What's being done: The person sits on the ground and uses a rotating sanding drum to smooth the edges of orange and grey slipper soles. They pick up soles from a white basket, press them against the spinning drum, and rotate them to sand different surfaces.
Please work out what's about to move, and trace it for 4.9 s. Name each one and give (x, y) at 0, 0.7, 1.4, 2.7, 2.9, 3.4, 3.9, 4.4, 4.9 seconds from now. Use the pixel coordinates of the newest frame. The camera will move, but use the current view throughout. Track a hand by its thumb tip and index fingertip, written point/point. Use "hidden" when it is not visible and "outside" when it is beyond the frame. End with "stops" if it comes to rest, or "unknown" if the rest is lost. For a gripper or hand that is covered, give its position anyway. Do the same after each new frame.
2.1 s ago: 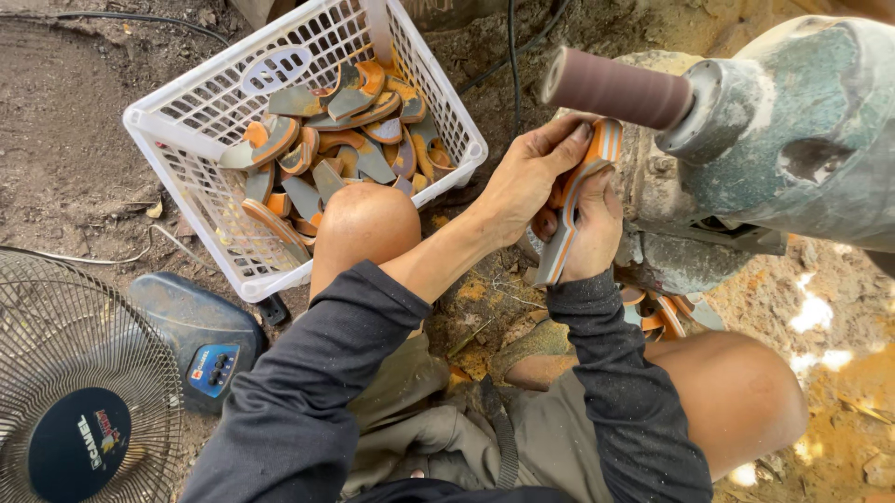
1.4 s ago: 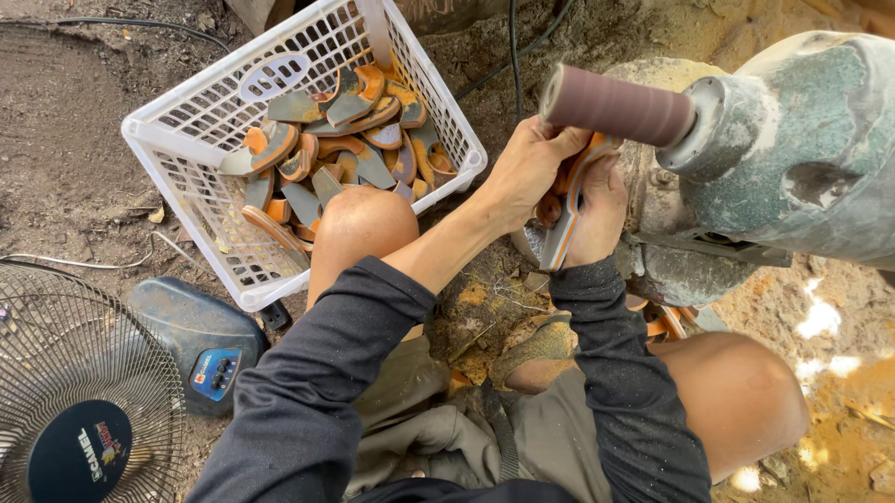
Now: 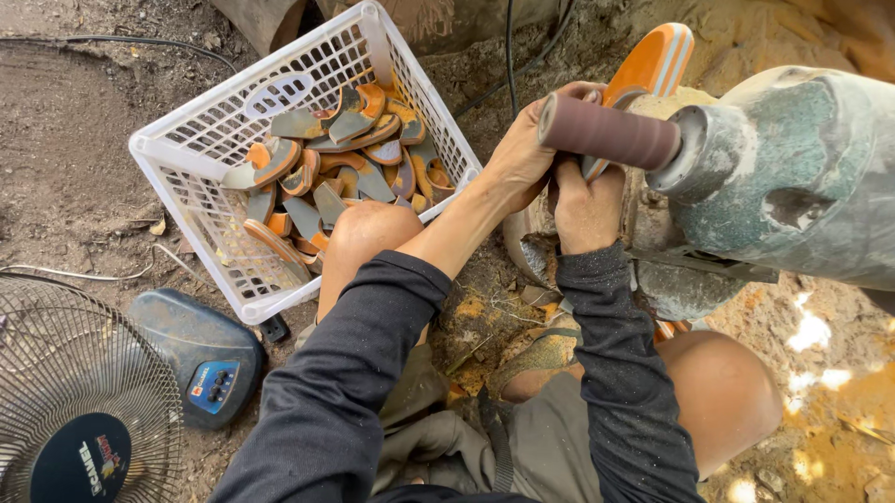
orange and grey curved sole piece: (624, 95) (614, 98) (593, 152) (587, 185) (574, 212) (580, 175) (592, 166) (570, 208) (580, 167)
left hand: (588, 111)/(602, 92) (578, 141)/(586, 134) (568, 133)/(573, 137) (566, 166)/(588, 156) (556, 179)/(576, 179) (562, 149)/(586, 149) (575, 135)/(593, 134) (543, 185)/(556, 187) (564, 140)/(584, 122)
right hand: (564, 156)/(558, 164) (558, 184)/(559, 190) (572, 196)/(598, 204) (572, 225)/(593, 242) (580, 241)/(599, 251) (584, 214)/(580, 208) (576, 196)/(578, 191) (588, 245)/(580, 232) (569, 201)/(570, 191)

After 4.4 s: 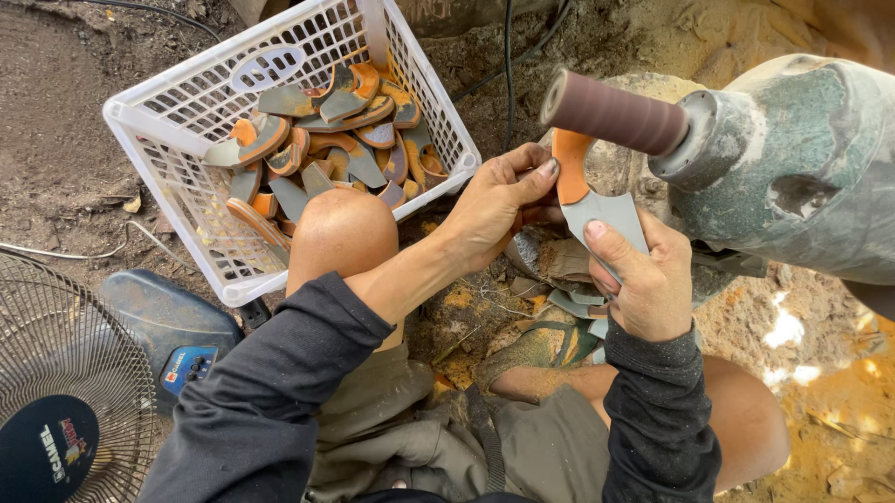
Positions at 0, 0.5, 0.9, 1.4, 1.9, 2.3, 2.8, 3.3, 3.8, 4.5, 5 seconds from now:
orange and grey curved sole piece: (576, 189) (588, 148) (589, 143) (575, 160) (560, 200) (561, 198) (573, 182) (584, 148) (574, 161) (590, 149) (589, 148)
left hand: (550, 165)/(562, 168) (572, 122)/(592, 104) (578, 108)/(595, 98) (555, 133)/(575, 123) (535, 178)/(543, 184) (536, 163)/(560, 160) (547, 151)/(568, 141) (574, 110)/(588, 95) (554, 131)/(567, 122) (571, 125)/(588, 114) (568, 127)/(585, 95)
right hand: (595, 225)/(586, 214) (578, 180)/(578, 171) (574, 165)/(578, 145) (579, 197)/(578, 183) (585, 242)/(575, 231) (588, 234)/(579, 233) (596, 222)/(586, 205) (577, 173)/(578, 164) (586, 205)/(581, 192) (589, 183)/(595, 168) (586, 186)/(593, 172)

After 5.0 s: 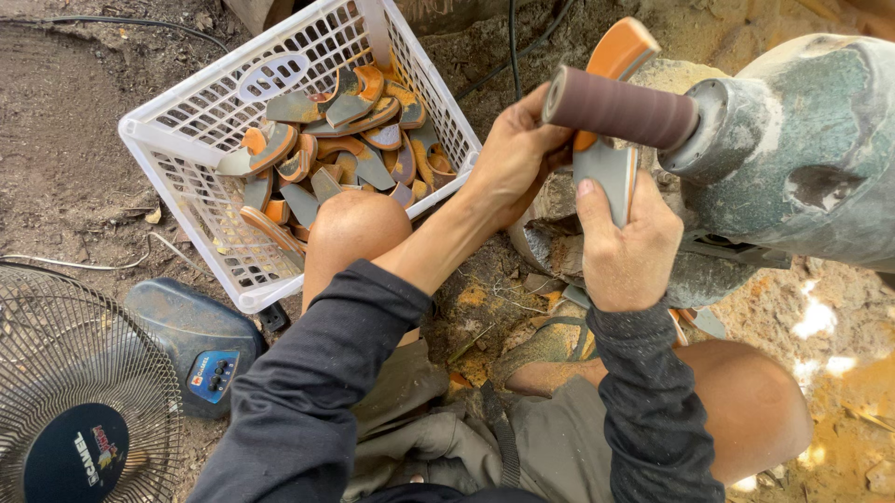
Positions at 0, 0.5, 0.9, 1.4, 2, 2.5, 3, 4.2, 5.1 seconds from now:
orange and grey curved sole piece: (594, 142) (573, 179) (576, 147) (591, 109) (593, 152) (590, 136) (588, 133) (585, 138) (582, 180)
left hand: (573, 122)/(589, 87) (557, 90)/(581, 98) (581, 44)/(608, 48) outside (587, 47)/(598, 35) (570, 17)/(604, 9) (570, 14)/(605, 7) (576, 25)/(598, 23) (588, 76)/(612, 98)
right hand: (590, 184)/(598, 168) (568, 227)/(589, 241) (595, 172)/(564, 149) (609, 149)/(584, 139) (603, 183)/(580, 151) (615, 158)/(596, 136) (614, 155)/(592, 134) (606, 163)/(582, 146) (575, 204)/(565, 165)

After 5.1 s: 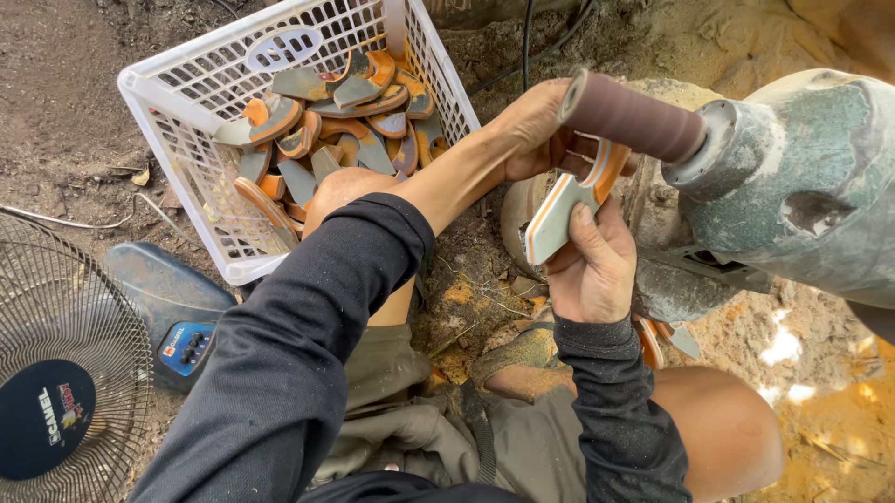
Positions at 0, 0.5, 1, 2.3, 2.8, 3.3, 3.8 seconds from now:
orange and grey curved sole piece: (594, 187) (579, 180) (581, 181) (637, 77) stops
left hand: (609, 86)/(629, 111) (581, 127)/(603, 129) (597, 116)/(613, 120) (591, 111)/(606, 105) (606, 83)/(611, 98) (608, 81)/(614, 93) (598, 108)/(612, 99)
right hand: (588, 209)/(580, 171) (600, 187)/(554, 203) (618, 158)/(565, 181) (556, 149)/(559, 163) (559, 133)/(560, 148) (561, 133)/(562, 149) (560, 153)/(563, 160)

